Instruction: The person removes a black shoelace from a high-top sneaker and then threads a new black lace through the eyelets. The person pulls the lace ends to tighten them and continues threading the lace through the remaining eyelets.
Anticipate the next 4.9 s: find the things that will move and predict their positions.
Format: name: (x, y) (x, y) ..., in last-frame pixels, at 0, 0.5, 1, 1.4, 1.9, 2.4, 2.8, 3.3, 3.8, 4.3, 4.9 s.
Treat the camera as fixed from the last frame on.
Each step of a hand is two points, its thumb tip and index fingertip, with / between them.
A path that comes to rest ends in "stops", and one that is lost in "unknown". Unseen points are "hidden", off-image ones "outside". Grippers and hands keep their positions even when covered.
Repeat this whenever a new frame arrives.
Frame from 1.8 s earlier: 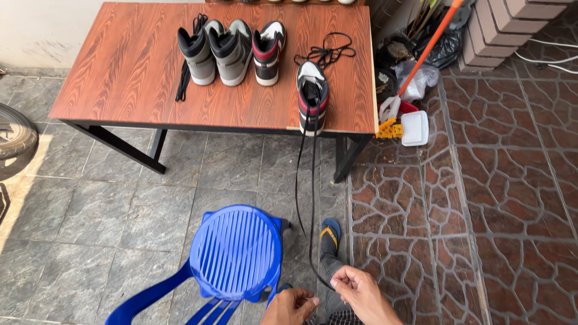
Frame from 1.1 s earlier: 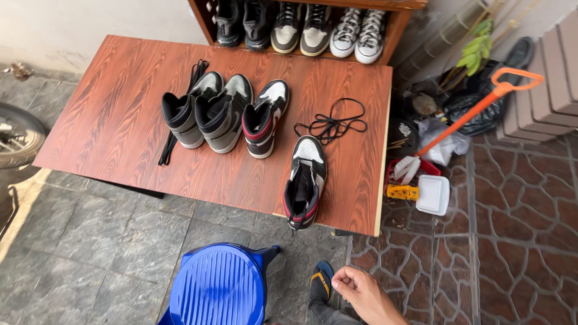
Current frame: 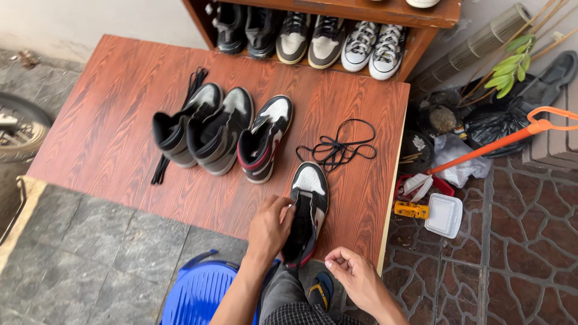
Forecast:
long black shoelace: (299, 244) (299, 244) (299, 243) (300, 231) (300, 225) (301, 223) (300, 223) (302, 222) (307, 211) (307, 207) (306, 205)
left hand: (292, 209)/(289, 205) (311, 196)/(305, 192) (299, 188)/(296, 184) (290, 211)/(288, 186) (293, 209)/(288, 186) (287, 208)/(288, 188) (290, 206)/(287, 185) (292, 206)/(287, 186) (298, 211)/(300, 205) (303, 215)/(307, 204) (305, 213)/(304, 209)
right hand: (328, 263)/(328, 265) (305, 229)/(309, 221) (307, 229)/(307, 224) (294, 216)/(300, 216) (296, 224)/(298, 215) (293, 212)/(299, 209) (297, 218)/(300, 219) (296, 226)/(299, 227) (311, 202)/(313, 198) (312, 197)/(311, 198) (314, 198)/(312, 197)

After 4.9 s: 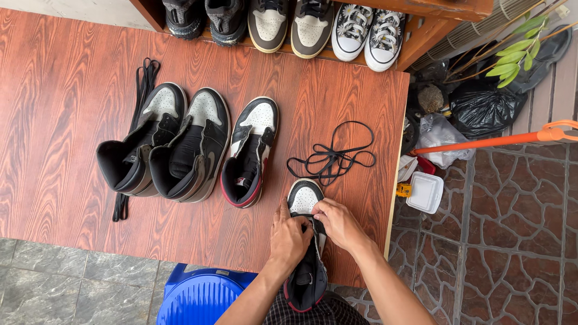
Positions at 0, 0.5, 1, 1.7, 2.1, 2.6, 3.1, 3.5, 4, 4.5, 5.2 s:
long black shoelace: (307, 217) (309, 215) (311, 215) (312, 217) (310, 215) (313, 217) (314, 260) (324, 304) outside outside outside
left hand: (309, 231)/(307, 225) (310, 227)/(309, 218) (310, 221)/(307, 215) (309, 231)/(306, 227) (309, 237)/(299, 230) (311, 249)/(301, 244) (306, 294)/(300, 291) outside (288, 309)/(277, 286) (295, 298)/(296, 298) outside
right hand: (317, 215)/(315, 213) (317, 214)/(315, 212) (317, 216)/(315, 210) (315, 215)/(315, 212) (314, 213)/(312, 209) (321, 213)/(320, 211) (345, 266)/(341, 262) (333, 310)/(321, 304) outside outside outside

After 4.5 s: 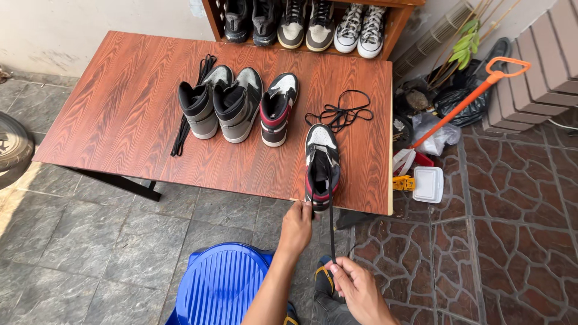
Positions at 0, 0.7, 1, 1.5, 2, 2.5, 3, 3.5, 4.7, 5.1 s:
long black shoelace: (331, 226) (317, 268) (323, 298) outside outside outside (313, 315) (331, 305) (313, 238) (311, 195)
left hand: (309, 201)/(310, 210) outside outside outside outside outside outside outside (315, 270)/(309, 274) (298, 199)/(290, 193)
right hand: (334, 266)/(328, 270) outside outside outside outside outside outside outside (360, 297)/(349, 288) (352, 218)/(349, 217)

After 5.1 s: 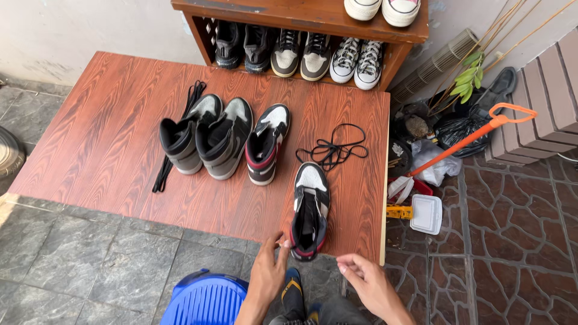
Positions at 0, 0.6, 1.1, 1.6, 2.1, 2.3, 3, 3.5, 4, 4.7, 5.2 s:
long black shoelace: (301, 239) (303, 199) (302, 201) (304, 196) (309, 205) (309, 205) (312, 205) (311, 206) (311, 210) (301, 253) (306, 264)
left hand: (286, 244)/(278, 234) (298, 221)/(296, 205) (295, 224)/(293, 208) (291, 227)/(291, 207) (308, 217)/(304, 213) (307, 220)/(303, 222) (306, 220)/(305, 212) (308, 221)/(304, 215) (308, 228)/(303, 231) (305, 281)/(298, 278) (297, 275)/(291, 268)
right hand: (343, 268)/(340, 264) (303, 194)/(304, 193) (302, 198)/(305, 200) (306, 194)/(311, 197) (322, 193)/(322, 196) (318, 210)/(321, 209) (312, 209)/(318, 213) (311, 208)/(318, 212) (311, 207)/(317, 212) (317, 249)/(322, 262) (314, 258)/(310, 267)

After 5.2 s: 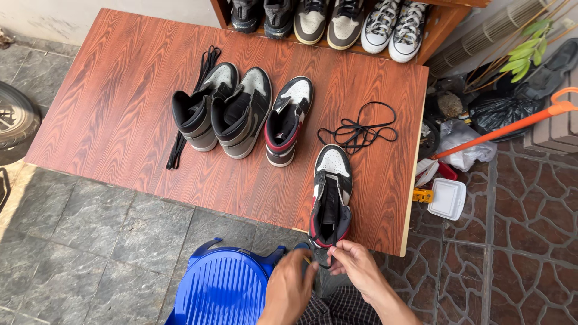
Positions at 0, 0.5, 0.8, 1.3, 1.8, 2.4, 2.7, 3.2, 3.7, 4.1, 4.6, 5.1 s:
long black shoelace: (324, 253) (324, 237) (320, 234) (322, 235) (335, 239) (350, 286) (356, 297) (351, 279) (352, 263) (346, 260) (337, 226) (336, 223)
left hand: (315, 266)/(308, 258) (318, 236)/(309, 241) (318, 240)/(309, 244) (325, 252)/(317, 254) (334, 271)/(329, 272) outside outside (349, 290)/(353, 284) (363, 296)/(358, 304) (363, 307)/(354, 306) (337, 220)/(342, 234) (339, 224)/(340, 237)
right hand: (332, 248)/(328, 255) (333, 241)/(329, 255) (338, 224)/(344, 242) (350, 215)/(350, 223) (351, 246)/(350, 255) outside outside outside (373, 296)/(372, 280) (336, 235)/(344, 220) (342, 240)/(338, 240) (353, 242)/(353, 233)

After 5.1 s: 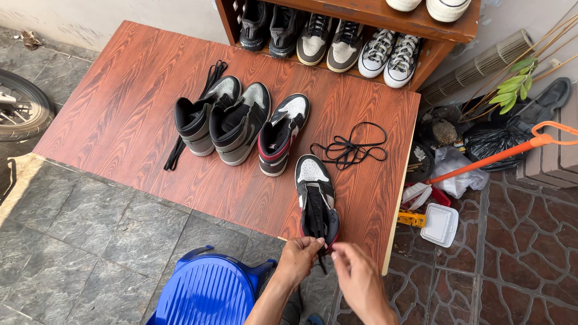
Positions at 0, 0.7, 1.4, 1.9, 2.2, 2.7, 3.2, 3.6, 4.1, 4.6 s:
long black shoelace: (319, 237) (320, 247) (322, 257) (321, 271) (322, 278) (316, 295) (319, 305) (317, 315) outside outside
left hand: (322, 238)/(322, 252) (327, 258)/(323, 260) (326, 282)/(325, 289) (327, 307)/(323, 315) outside outside outside outside outside outside
right hand: (333, 256)/(335, 248) (339, 238)/(339, 233) (333, 293)/(333, 283) outside/(330, 319) (329, 307)/(316, 307) outside outside outside outside outside

